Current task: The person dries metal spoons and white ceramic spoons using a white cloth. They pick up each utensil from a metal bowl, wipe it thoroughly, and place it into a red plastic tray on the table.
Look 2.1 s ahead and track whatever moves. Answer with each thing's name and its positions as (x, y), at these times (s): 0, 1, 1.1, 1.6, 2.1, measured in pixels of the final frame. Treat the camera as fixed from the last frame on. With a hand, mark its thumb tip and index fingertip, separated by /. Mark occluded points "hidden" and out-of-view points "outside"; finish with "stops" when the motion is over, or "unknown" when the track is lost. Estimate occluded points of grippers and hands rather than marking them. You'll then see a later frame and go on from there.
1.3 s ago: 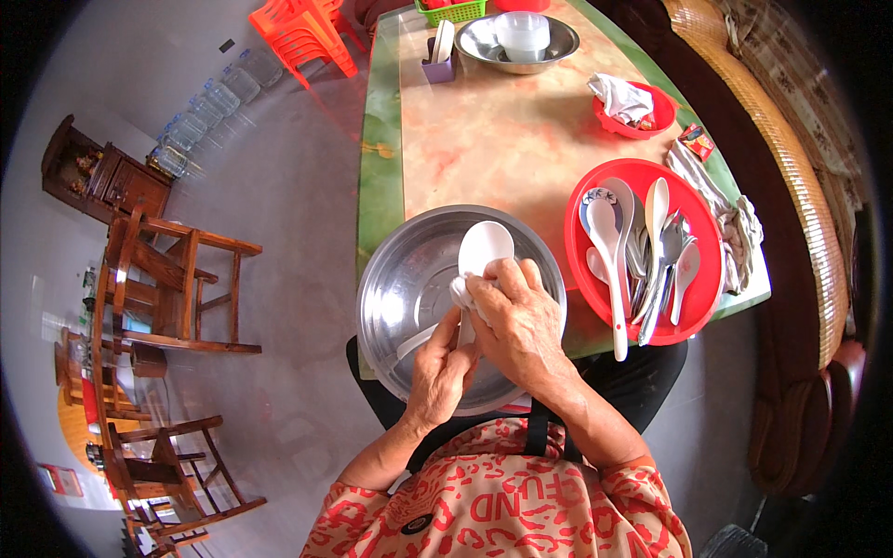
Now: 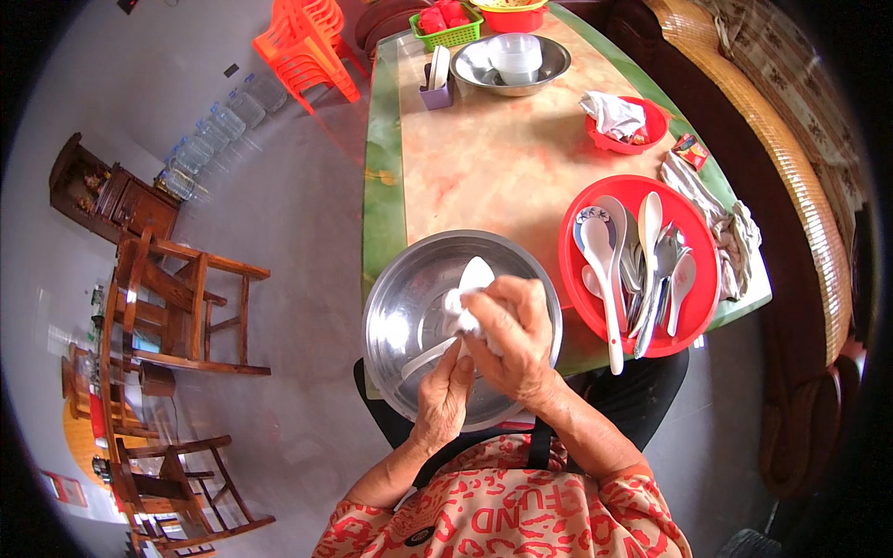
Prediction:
large white soup spoon: (473, 286) (462, 315) (458, 312) (462, 310) (459, 289)
small white drying cloth: (460, 312) (498, 274) (489, 295) (497, 253) (446, 335)
left hand: (467, 363)/(469, 335) (453, 362)/(481, 351) (447, 355)/(477, 345) (453, 361)/(481, 349) (452, 353)/(471, 348)
right hand: (479, 325)/(474, 295) (499, 294)/(498, 257) (490, 321)/(493, 273) (497, 274)/(493, 232) (463, 356)/(451, 324)

